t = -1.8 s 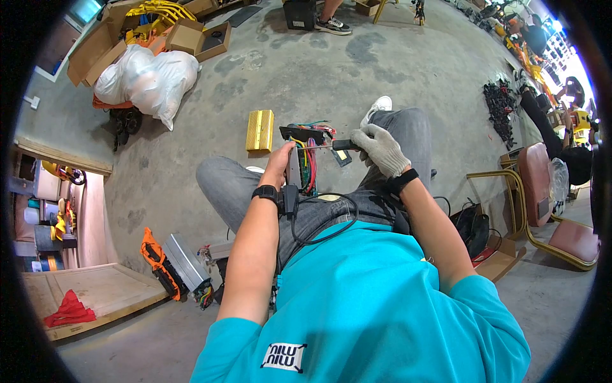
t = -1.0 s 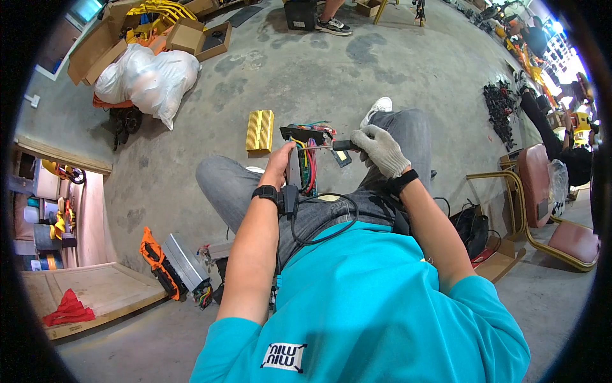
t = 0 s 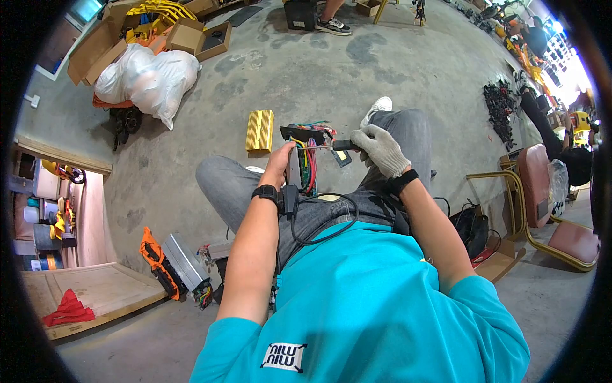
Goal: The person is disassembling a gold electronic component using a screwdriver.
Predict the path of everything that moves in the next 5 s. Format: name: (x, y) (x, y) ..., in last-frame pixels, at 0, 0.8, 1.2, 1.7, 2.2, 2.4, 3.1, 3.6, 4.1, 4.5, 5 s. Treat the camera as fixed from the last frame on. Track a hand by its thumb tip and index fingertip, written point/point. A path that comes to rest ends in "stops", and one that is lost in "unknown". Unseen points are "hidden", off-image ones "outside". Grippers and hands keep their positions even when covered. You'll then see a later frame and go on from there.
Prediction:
red and black screwdriver: (340, 145) (340, 145) (340, 145) (336, 132) (337, 134) (336, 135) stops
right hand: (353, 135)/(356, 142) (352, 135)/(356, 142) (353, 135)/(356, 142) (346, 118)/(350, 126) (346, 118)/(349, 128) (350, 114)/(350, 131) (350, 120)/(350, 132) (351, 122)/(349, 126) (350, 128)/(348, 123) (350, 122)/(350, 116) (353, 123)/(352, 118)

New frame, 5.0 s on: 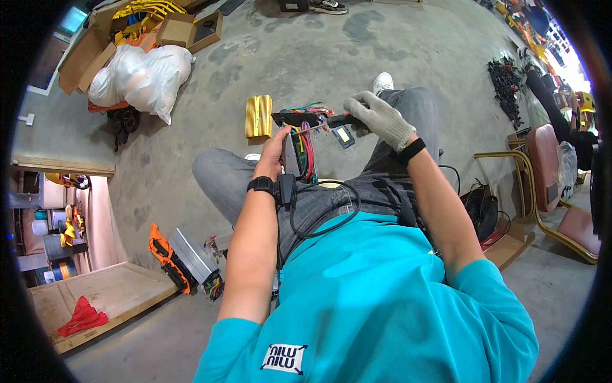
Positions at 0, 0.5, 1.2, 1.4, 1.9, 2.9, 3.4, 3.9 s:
right hand: (351, 104)/(350, 99) (353, 101)/(351, 98) (351, 113)/(351, 115) (354, 105)/(349, 101) (351, 108)/(349, 104) (345, 111)/(346, 105) (348, 107)/(351, 111) (350, 115)/(349, 113)

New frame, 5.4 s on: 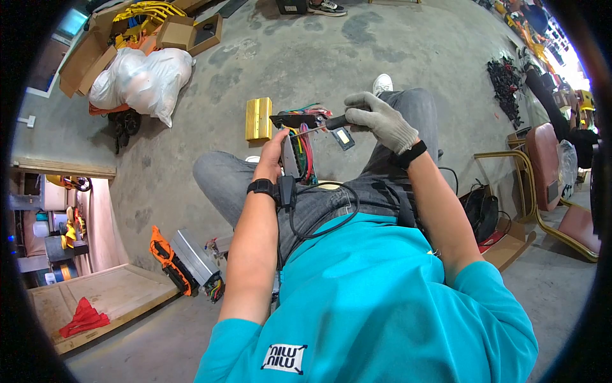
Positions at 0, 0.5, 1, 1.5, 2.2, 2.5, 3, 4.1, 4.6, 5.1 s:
right hand: (353, 106)/(346, 105) (350, 117)/(348, 115) (347, 125)/(347, 127) (347, 116)/(346, 114) (350, 119)/(350, 116) (350, 109)/(347, 107) (349, 122)/(349, 118) (349, 115)/(346, 109) stops

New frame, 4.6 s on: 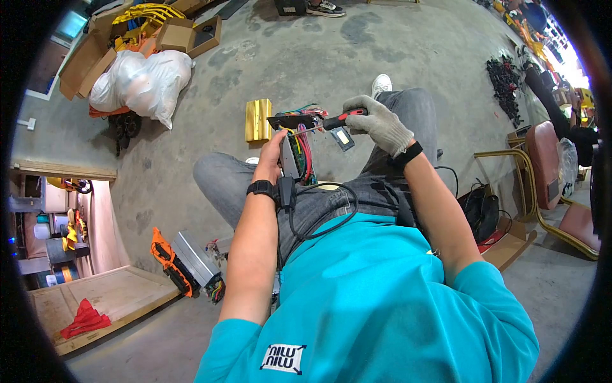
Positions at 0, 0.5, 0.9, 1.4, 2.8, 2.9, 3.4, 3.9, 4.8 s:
red and black screwdriver: (332, 123) (335, 121) (345, 114) (341, 117) (341, 119) (342, 119) (343, 121) (345, 111) (330, 122)
left hand: (282, 129)/(289, 131) (282, 129)/(289, 132) (266, 125)/(276, 127) (264, 128)/(280, 125) (275, 127)/(293, 128) (275, 127)/(294, 128) (273, 127)/(290, 128) (268, 128)/(279, 129) (274, 127)/(284, 129)
right hand: (348, 119)/(346, 107) (351, 116)/(349, 109) (365, 106)/(359, 102) (356, 111)/(356, 104) (351, 115)/(354, 107) (352, 115)/(356, 107) (352, 116)/(357, 108) (364, 101)/(361, 98) (344, 116)/(345, 108)

